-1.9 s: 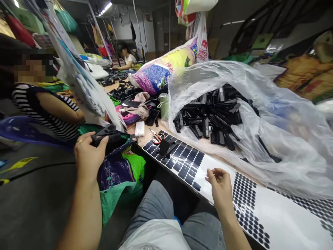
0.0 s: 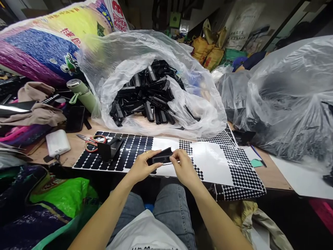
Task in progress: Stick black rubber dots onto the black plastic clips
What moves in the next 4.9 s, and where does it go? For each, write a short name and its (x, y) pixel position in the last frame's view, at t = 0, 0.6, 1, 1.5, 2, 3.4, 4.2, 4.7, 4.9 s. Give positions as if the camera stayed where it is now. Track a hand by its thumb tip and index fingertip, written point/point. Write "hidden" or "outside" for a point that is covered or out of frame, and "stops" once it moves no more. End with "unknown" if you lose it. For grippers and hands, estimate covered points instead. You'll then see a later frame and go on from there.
black plastic clips: (161, 156) (136, 147) (143, 156) (146, 161) (147, 162) (153, 159) (150, 163) (150, 167) (150, 168)
left hand: (162, 163)/(162, 150) (134, 152)/(131, 143) (141, 161)/(139, 152) (150, 168)/(150, 153) (151, 169)/(151, 154) (147, 157)/(153, 163) (145, 153)/(153, 160) (151, 161)/(155, 161) (151, 160)/(155, 161)
right hand: (172, 157)/(172, 160) (152, 166)/(155, 165) (154, 168)/(153, 169) (152, 161)/(155, 157) (154, 163)/(157, 160) (191, 146)/(192, 144) (159, 156)/(159, 159) (158, 161)/(159, 164) (159, 162)/(159, 165)

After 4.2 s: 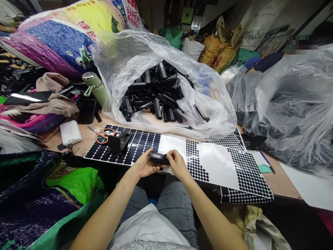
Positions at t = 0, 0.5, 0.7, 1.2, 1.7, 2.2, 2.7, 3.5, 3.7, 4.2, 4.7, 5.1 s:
black plastic clips: (159, 159) (159, 163) (159, 163) (154, 153) (155, 153) (158, 163) (158, 165) (158, 166) (159, 165) (165, 158) (164, 159) (166, 156)
left hand: (154, 149)/(162, 156) (159, 156)/(163, 157) (160, 156)/(164, 157) (150, 150)/(154, 148) (150, 150)/(155, 148) (161, 156)/(164, 158) (162, 157)/(166, 159) (162, 158)/(166, 158) (162, 157)/(167, 157) (162, 154)/(167, 153) (163, 154)/(168, 153) (160, 152)/(165, 151)
right hand: (168, 153)/(168, 155) (167, 157)/(168, 160) (168, 158)/(168, 161) (162, 167)/(163, 167) (164, 168)/(162, 169) (162, 162)/(163, 164) (163, 162)/(164, 165) (164, 162)/(164, 165) (163, 164)/(164, 165) (165, 162)/(166, 160) (166, 160)/(171, 155) (169, 157)/(179, 152)

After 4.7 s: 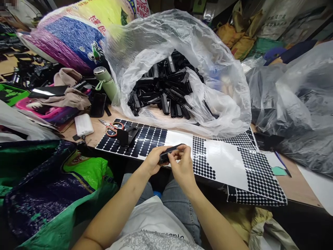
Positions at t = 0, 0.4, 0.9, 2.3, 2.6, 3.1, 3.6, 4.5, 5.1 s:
black plastic clips: (170, 153) (172, 150) (84, 136) hidden hidden hidden hidden hidden hidden
black plastic clips: hidden hidden hidden (177, 125) (165, 136) (180, 146) (182, 146) (176, 141) (174, 148)
left hand: (169, 148)/(174, 147) (166, 146)/(171, 145) (91, 143)/(81, 132) (181, 126)/(179, 116) (168, 133)/(168, 137) (174, 142)/(175, 139) (187, 150)/(182, 143) (172, 145)/(173, 135) (175, 151)/(174, 142)
right hand: (172, 154)/(177, 150) (175, 151)/(186, 146) (172, 149)/(181, 142) (194, 139)/(196, 136) (191, 137)/(189, 133) (186, 152)/(181, 147) (187, 149)/(186, 147) (207, 135)/(207, 135) (184, 146)/(184, 149)

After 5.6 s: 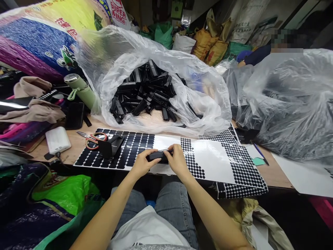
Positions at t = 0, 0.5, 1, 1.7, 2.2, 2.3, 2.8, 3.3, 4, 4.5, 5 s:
black plastic clips: (158, 156) (137, 158) (127, 152) (127, 158) (134, 163) (135, 163) (136, 163) (138, 163) (139, 163) (143, 161) (149, 154)
left hand: (159, 158)/(157, 150) (134, 160)/(133, 152) (122, 157)/(123, 149) (123, 163)/(125, 152) (131, 168)/(133, 155) (132, 168)/(133, 156) (133, 169)/(134, 156) (134, 168)/(135, 156) (135, 168)/(137, 156) (138, 165)/(139, 154) (141, 152)/(143, 154)
right hand: (168, 149)/(168, 149) (152, 137)/(155, 135) (150, 133)/(151, 133) (144, 148)/(147, 151) (151, 155)/(154, 160) (151, 156)/(155, 160) (153, 157)/(155, 161) (154, 156)/(157, 161) (156, 157)/(158, 161) (180, 145)/(182, 147) (190, 147)/(191, 150)

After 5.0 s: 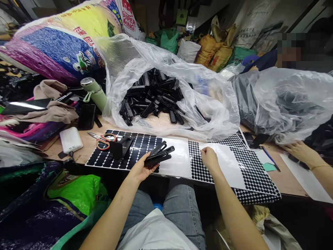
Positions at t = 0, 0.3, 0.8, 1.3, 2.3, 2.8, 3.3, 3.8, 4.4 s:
black plastic clips: (159, 155) (163, 159) (161, 160) (163, 164) (151, 163) (154, 161) (157, 165) (159, 165) (163, 158)
left hand: (151, 152)/(153, 155) (159, 156)/(161, 158) (160, 155)/(161, 156) (163, 157)/(164, 161) (146, 157)/(148, 156) (148, 156)/(152, 156) (152, 158)/(156, 156) (155, 158)/(158, 156) (157, 156)/(160, 150)
right hand: (200, 149)/(201, 152) (169, 154)/(170, 156) (168, 151)/(169, 154) (170, 158)/(171, 161) (160, 136)/(161, 136) (165, 155)/(169, 158) (170, 159)/(173, 162) (171, 159)/(174, 161) (177, 152)/(178, 151)

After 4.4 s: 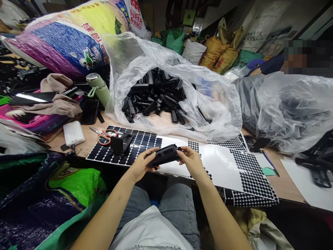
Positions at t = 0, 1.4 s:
right hand: (177, 150)/(177, 149) (201, 152)/(201, 154)

